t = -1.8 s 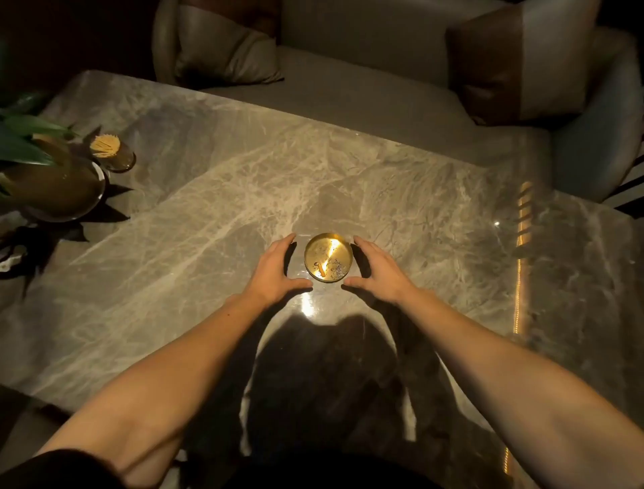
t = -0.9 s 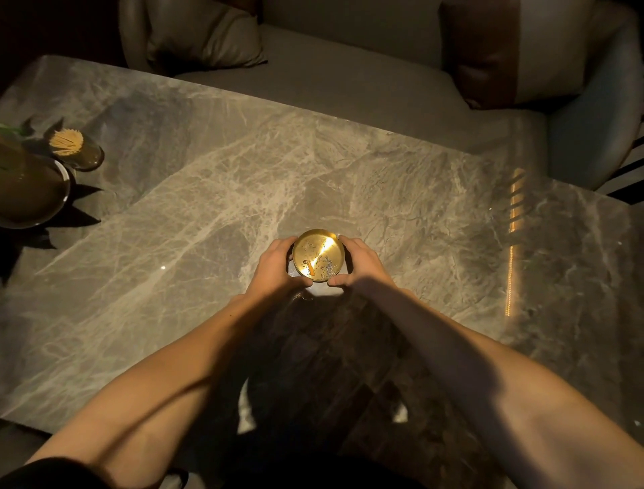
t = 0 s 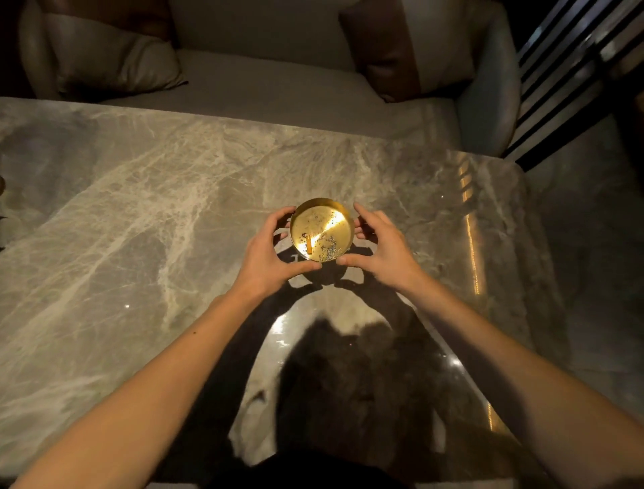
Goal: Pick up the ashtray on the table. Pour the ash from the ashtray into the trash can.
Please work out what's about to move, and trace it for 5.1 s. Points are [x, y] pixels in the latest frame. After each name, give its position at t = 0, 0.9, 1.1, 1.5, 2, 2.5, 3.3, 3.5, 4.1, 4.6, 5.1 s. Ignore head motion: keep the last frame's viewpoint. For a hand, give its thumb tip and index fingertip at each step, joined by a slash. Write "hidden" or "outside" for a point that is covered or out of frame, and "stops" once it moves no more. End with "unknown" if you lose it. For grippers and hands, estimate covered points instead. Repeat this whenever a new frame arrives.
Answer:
round gold metal ashtray: [322, 230] [473, 259] [472, 257] [519, 262] outside outside [634, 299] [625, 303] [556, 318] [518, 322] [487, 328]
left hand: [321, 268]/[298, 211] [468, 303]/[443, 237] [475, 301]/[446, 231] [527, 305]/[492, 241] outside/[621, 256] outside/[611, 259] outside/[602, 285] [639, 324]/[598, 294] [566, 331]/[537, 313] [532, 329]/[500, 318] [493, 331]/[474, 327]
right hand: [336, 263]/[354, 206] [487, 298]/[497, 241] [482, 298]/[497, 240] [541, 299]/[542, 246] outside outside outside/[638, 291] outside/[630, 296] [572, 328]/[559, 314] [532, 330]/[524, 323] [500, 332]/[492, 330]

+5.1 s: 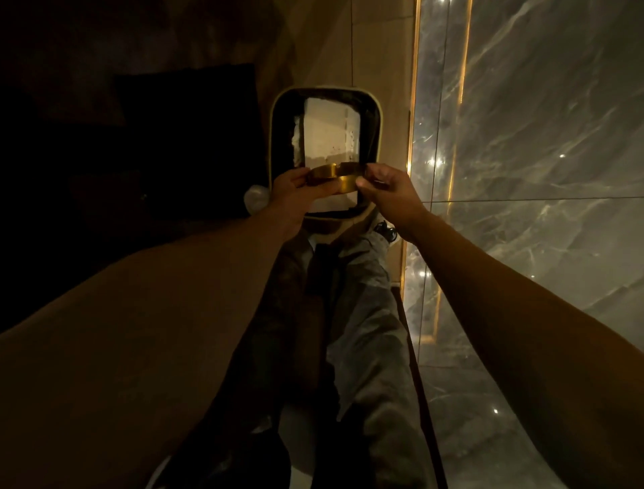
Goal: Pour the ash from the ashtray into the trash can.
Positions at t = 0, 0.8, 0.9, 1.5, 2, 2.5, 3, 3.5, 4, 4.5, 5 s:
round gold metal ashtray: [335, 178] [332, 165] [332, 164] [329, 165] [328, 157] [339, 154] [343, 158] [338, 153] [333, 170] [333, 160] [335, 164]
left hand: [340, 187]/[321, 175] [325, 166]/[323, 165] [324, 166]/[321, 167] [313, 152]/[316, 171] [327, 170]/[312, 150] [351, 190]/[312, 137] [357, 194]/[325, 131] [357, 188]/[323, 127] [358, 200]/[330, 148] [359, 195]/[329, 144] [355, 190]/[333, 141]
right hand: [361, 186]/[356, 179] [345, 164]/[351, 161] [346, 167]/[350, 161] [345, 171]/[350, 158] [341, 164]/[345, 148] [351, 164]/[355, 142] [361, 163]/[365, 131] [351, 153]/[356, 118] [343, 175]/[338, 139] [338, 159]/[340, 126] [343, 156]/[341, 121]

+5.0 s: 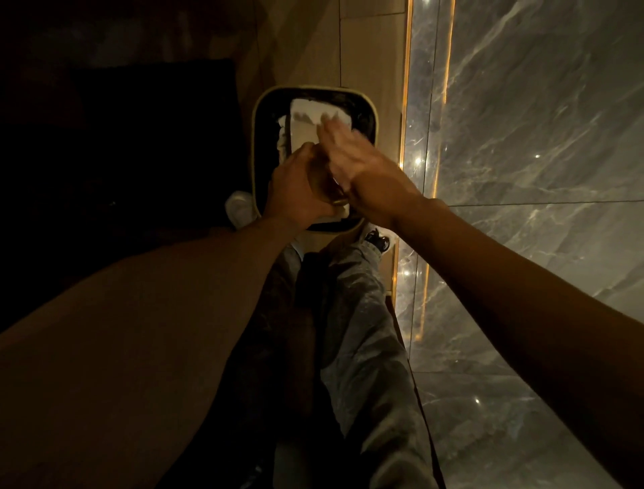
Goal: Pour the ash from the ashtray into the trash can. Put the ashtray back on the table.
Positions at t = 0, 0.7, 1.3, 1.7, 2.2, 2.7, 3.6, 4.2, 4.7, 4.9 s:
round gold metal ashtray: [324, 177] [325, 166] [335, 163] [341, 166] [341, 153] [382, 135] hidden hidden hidden hidden
left hand: [346, 205]/[321, 154] [345, 201]/[318, 140] [345, 203]/[318, 135] [354, 197]/[322, 143] [338, 123]/[326, 137] [352, 115]/[345, 74] unknown
right hand: [333, 171]/[331, 134] [333, 177]/[328, 144] [357, 161]/[359, 133] [375, 161]/[369, 147] [382, 147]/[368, 141] [448, 130]/[440, 105] unknown

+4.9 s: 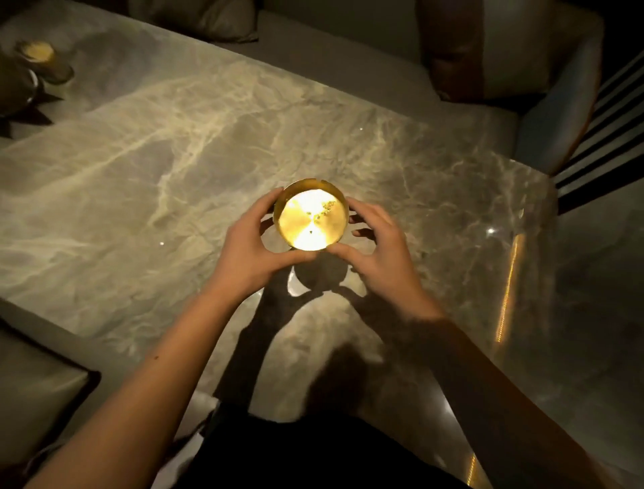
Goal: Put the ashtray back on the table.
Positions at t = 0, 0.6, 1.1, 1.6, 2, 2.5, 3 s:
round gold metal ashtray: [311, 215] [146, 162] [35, 160] outside outside outside outside
left hand: [315, 258]/[286, 192] [149, 203]/[122, 141] [41, 198]/[4, 142] outside outside outside outside
right hand: [327, 247]/[342, 200] [161, 192]/[179, 152] [52, 184]/[64, 141] outside outside outside outside

